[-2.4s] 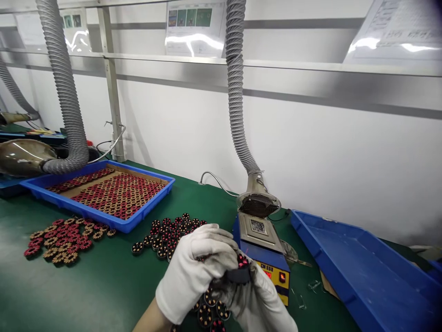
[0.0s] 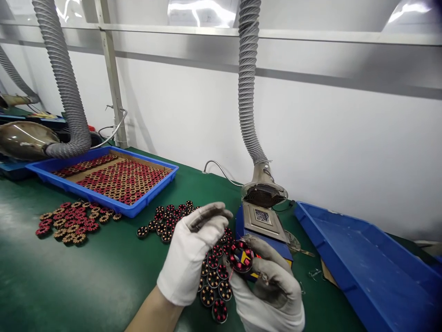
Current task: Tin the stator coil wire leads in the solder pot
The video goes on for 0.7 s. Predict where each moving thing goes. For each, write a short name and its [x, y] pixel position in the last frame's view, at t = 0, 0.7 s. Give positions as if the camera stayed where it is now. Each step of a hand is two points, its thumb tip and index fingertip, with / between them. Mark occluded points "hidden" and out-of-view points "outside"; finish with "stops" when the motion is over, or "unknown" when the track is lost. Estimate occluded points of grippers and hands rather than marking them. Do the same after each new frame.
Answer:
left hand: [222, 220]/[224, 208] [233, 232]/[232, 215]

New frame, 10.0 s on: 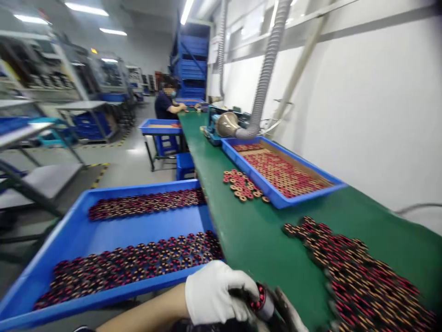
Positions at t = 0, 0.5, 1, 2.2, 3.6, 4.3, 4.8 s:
left hand: [250, 318]/[258, 305] [111, 227]/[104, 230] [182, 247]/[185, 240] outside unknown

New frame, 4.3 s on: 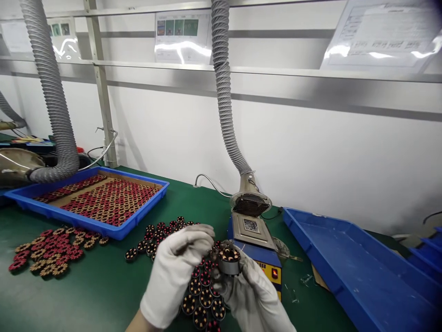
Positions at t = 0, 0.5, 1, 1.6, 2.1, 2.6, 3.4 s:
stator with copper coils: [229, 258] [221, 262] [222, 256] [234, 261] [231, 266] stops
left hand: [211, 246]/[218, 246] [204, 248]/[211, 249] [206, 251]/[213, 238] [228, 275]/[234, 255] [209, 268]/[223, 262] [210, 265]/[223, 267] [220, 253]/[220, 238]
right hand: [241, 260]/[229, 243] [233, 261]/[224, 245] [230, 258]/[228, 243] [247, 254]/[228, 246] [243, 266]/[234, 247] [244, 268]/[237, 247] [227, 274]/[239, 267]

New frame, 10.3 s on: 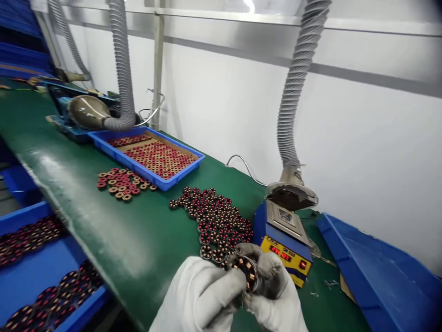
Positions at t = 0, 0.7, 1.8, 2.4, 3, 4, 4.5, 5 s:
stator with copper coils: [244, 273] [137, 277] hidden hidden hidden hidden hidden hidden
stator with copper coils: hidden hidden hidden hidden [327, 245] [307, 245] [305, 233] [298, 232]
left hand: [227, 298]/[245, 279] [117, 309]/[139, 283] outside [190, 222]/[191, 217] [297, 247]/[328, 229] [285, 243]/[306, 237] [283, 235]/[306, 225] [286, 229]/[294, 215]
right hand: [248, 307]/[259, 279] [136, 305]/[151, 281] unknown

